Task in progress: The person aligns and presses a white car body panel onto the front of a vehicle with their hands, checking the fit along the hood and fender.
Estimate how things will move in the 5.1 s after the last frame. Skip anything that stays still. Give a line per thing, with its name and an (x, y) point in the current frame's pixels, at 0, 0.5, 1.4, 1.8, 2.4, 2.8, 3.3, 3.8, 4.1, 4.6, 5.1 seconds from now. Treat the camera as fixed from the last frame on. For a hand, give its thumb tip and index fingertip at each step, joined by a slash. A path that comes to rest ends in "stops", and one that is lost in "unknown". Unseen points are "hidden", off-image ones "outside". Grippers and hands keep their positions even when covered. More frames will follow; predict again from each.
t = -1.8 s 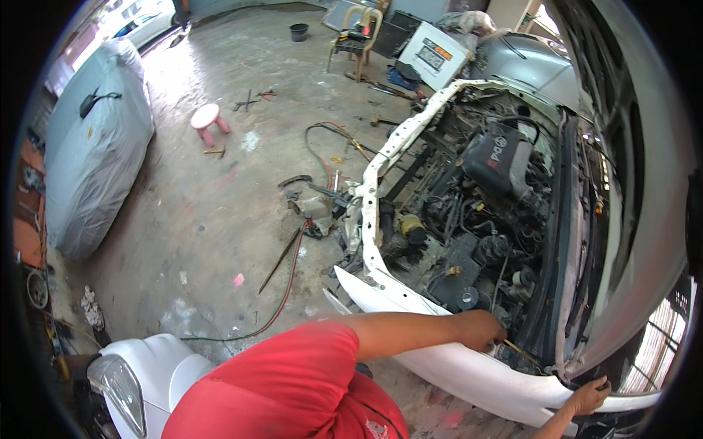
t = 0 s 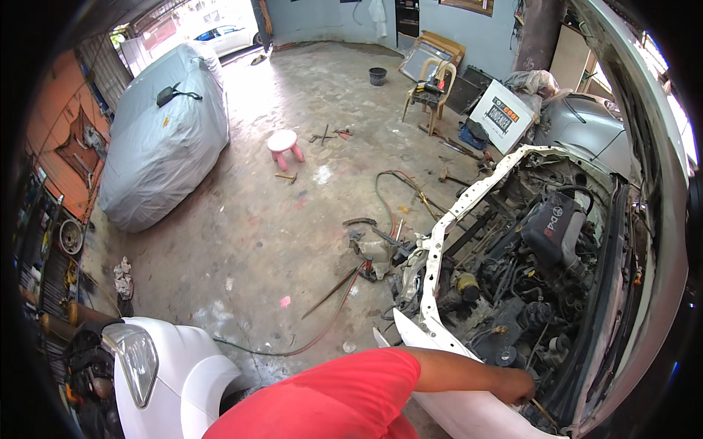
white car fender panel: (472, 412) (467, 411) (484, 422) (476, 406) (475, 404) (476, 401) (473, 401) (467, 403) (462, 407) (456, 408) (466, 405)
left hand: (513, 406)/(519, 402) (514, 406)/(519, 400) (513, 400)/(521, 395) (402, 341)/(417, 298) (414, 348)/(428, 315) (415, 348)/(430, 314) (417, 348)/(425, 314) (415, 349)/(424, 317) (413, 351)/(422, 317) (407, 351)/(417, 315) (421, 350)/(429, 308)

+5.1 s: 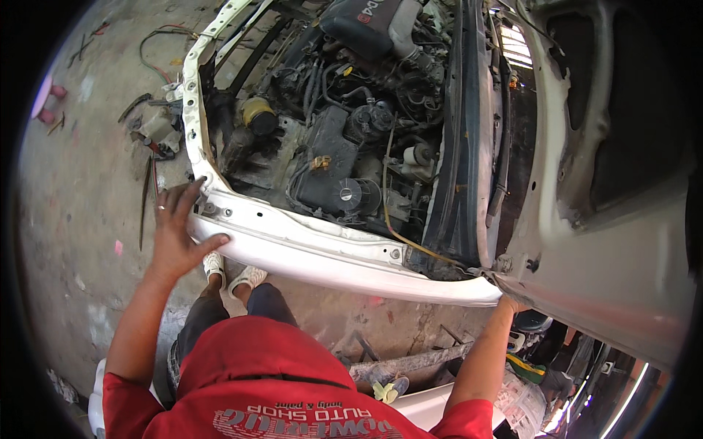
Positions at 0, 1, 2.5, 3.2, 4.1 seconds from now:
white car fender panel: (330, 269) (339, 271) (352, 270) (335, 275) (331, 286)
left hand: (227, 242)/(203, 183) (266, 214)/(249, 201) (306, 234)/(294, 234) (306, 227)/(296, 223) (307, 226)/(308, 207)
right hand: (518, 272)/(533, 277) (517, 265)/(531, 272) (520, 270)/(534, 274) (379, 296)/(381, 286) (243, 193)/(238, 194)

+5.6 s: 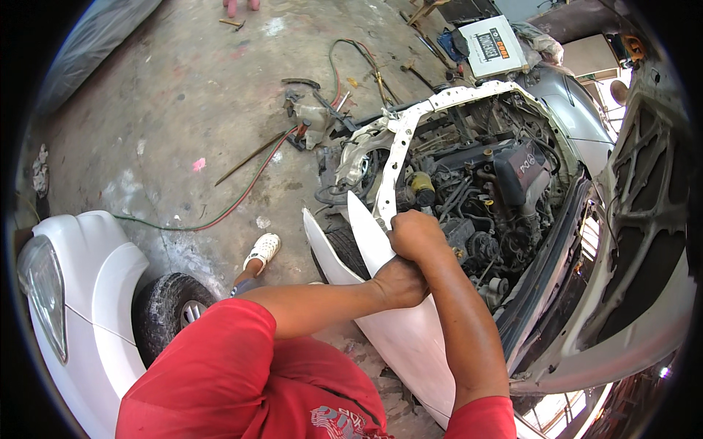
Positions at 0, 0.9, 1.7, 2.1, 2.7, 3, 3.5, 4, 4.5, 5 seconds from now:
white car fender panel: (404, 335) (403, 330) (400, 332) (396, 333) (399, 330) (394, 333) (407, 332) (428, 352) (428, 352) (420, 344)
left hand: (425, 286)/(433, 275) (429, 288)/(433, 274) (417, 291)/(418, 278) (419, 292)/(420, 275) (427, 296)/(430, 280) (423, 290)/(427, 274) (409, 258)/(404, 252) (417, 400)/(428, 399) (451, 408)/(456, 410) (505, 376)/(518, 367)
right hand: (399, 235)/(400, 233) (394, 234)/(397, 232) (389, 237)/(388, 233) (389, 237)/(387, 232) (395, 237)/(394, 235) (391, 232)/(390, 229) (397, 323)/(409, 316) (504, 403)/(517, 403) (511, 393)/(525, 391) (523, 383)/(533, 387)

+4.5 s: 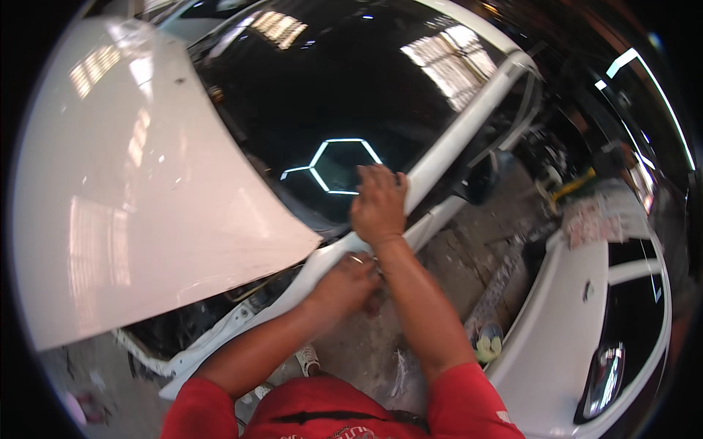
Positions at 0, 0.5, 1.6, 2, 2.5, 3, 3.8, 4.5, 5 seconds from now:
white car fender panel: (302, 302) (305, 298) (268, 266) (269, 277) (289, 282) (295, 305) (286, 339) (257, 355) (239, 369)
left hand: (366, 290)/(371, 281) (326, 211)/(316, 190) (289, 159)/(270, 146) (308, 173)/(286, 157) (330, 208)/(319, 185) (212, 420)/(213, 419) (203, 388)/(211, 385) (207, 394)/(211, 391) (194, 404)/(199, 406)
right hand: (360, 192)/(360, 168) (337, 184)/(349, 160) (373, 415)/(372, 414) (329, 394)/(327, 393) (318, 375)/(316, 363) (324, 386)/(327, 376) (376, 390)/(377, 378) (355, 400)/(357, 389) (355, 416)/(357, 407)

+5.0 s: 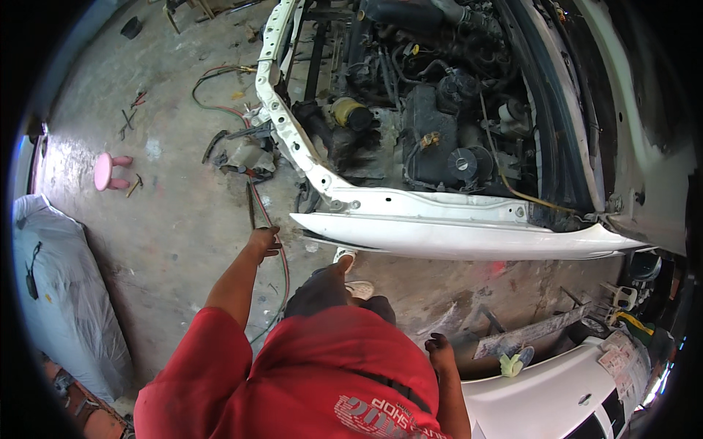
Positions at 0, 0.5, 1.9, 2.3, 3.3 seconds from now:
left hand: (279, 228)/(279, 233) (262, 228)/(261, 231) (320, 204)/(340, 215) (319, 210)/(337, 219) (309, 208)/(319, 225)
right hand: (428, 344)/(432, 336) (415, 346)/(422, 338) (464, 207)/(476, 200) (459, 200)/(474, 193) (488, 210)/(500, 199)

